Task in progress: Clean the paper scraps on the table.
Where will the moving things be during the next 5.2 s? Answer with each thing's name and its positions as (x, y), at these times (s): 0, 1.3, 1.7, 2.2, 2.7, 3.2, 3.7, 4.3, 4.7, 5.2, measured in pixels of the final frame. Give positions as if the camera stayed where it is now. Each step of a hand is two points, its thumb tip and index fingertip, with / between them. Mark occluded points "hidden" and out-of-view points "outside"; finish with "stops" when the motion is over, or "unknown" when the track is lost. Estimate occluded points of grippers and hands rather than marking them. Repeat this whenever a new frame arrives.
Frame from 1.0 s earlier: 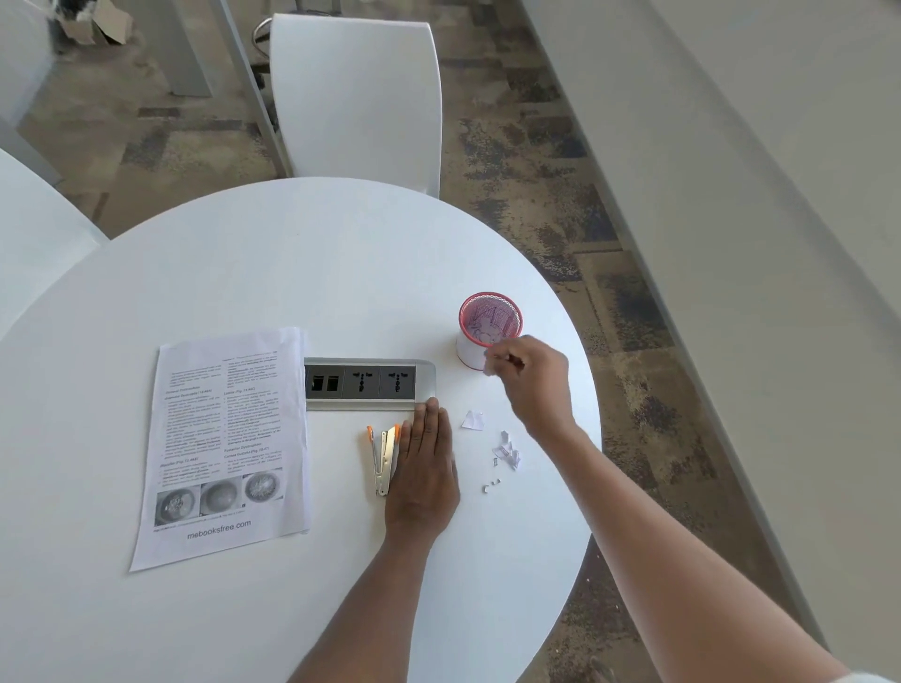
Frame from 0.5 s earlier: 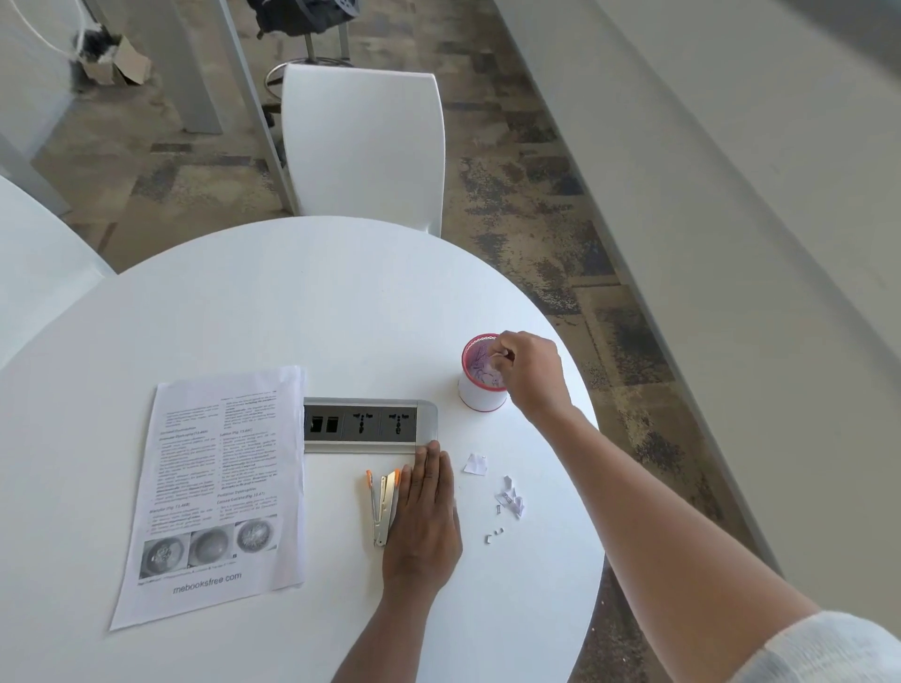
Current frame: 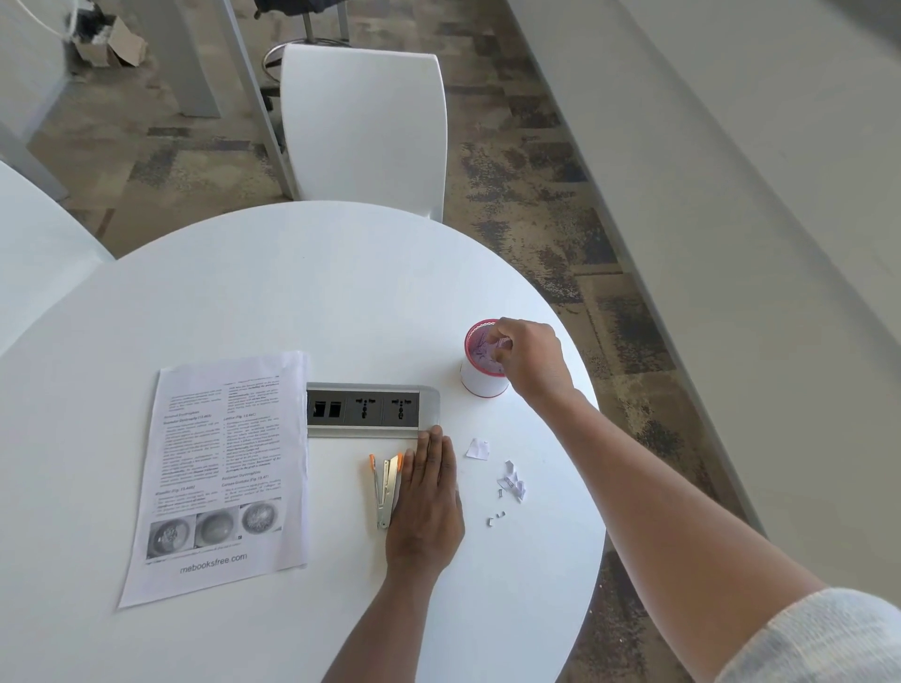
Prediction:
bunch of torn paper scraps: (514, 484) (514, 484) (514, 484) (514, 484) (503, 489) (513, 473) (506, 330) (503, 335) hidden hidden
right hand: (497, 358)/(493, 346) (491, 468)/(480, 471) (505, 448)/(491, 448) (526, 474)/(511, 472) (518, 496)/(507, 495) (523, 478)/(511, 477) (517, 336)/(507, 334) (520, 346)/(503, 340) (519, 388)/(495, 382) (501, 508)/(493, 512)

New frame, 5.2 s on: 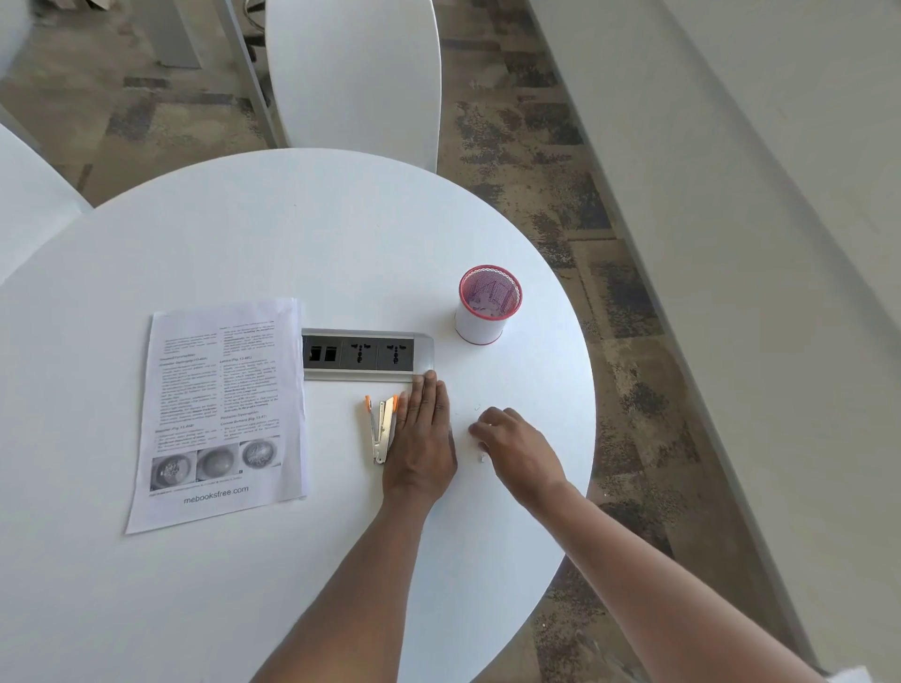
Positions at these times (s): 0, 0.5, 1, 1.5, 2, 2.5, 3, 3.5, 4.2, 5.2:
crumpled white paper scrap: (479, 441) (489, 397) (502, 344) (493, 289) (497, 280) hidden hidden hidden hidden hidden
bunch of tiny paper bits: (480, 458) (480, 458) (480, 458) (480, 458) (480, 458) (480, 458) hidden hidden (516, 323) hidden
right hand: (493, 445)/(486, 448) (506, 447)/(491, 443) (505, 349)/(503, 344) (510, 287)/(498, 289) (514, 285)/(496, 280) (504, 331)/(489, 324) (500, 472)/(498, 475) (508, 472)/(495, 471) (516, 329)/(527, 327) (485, 335)/(471, 328)

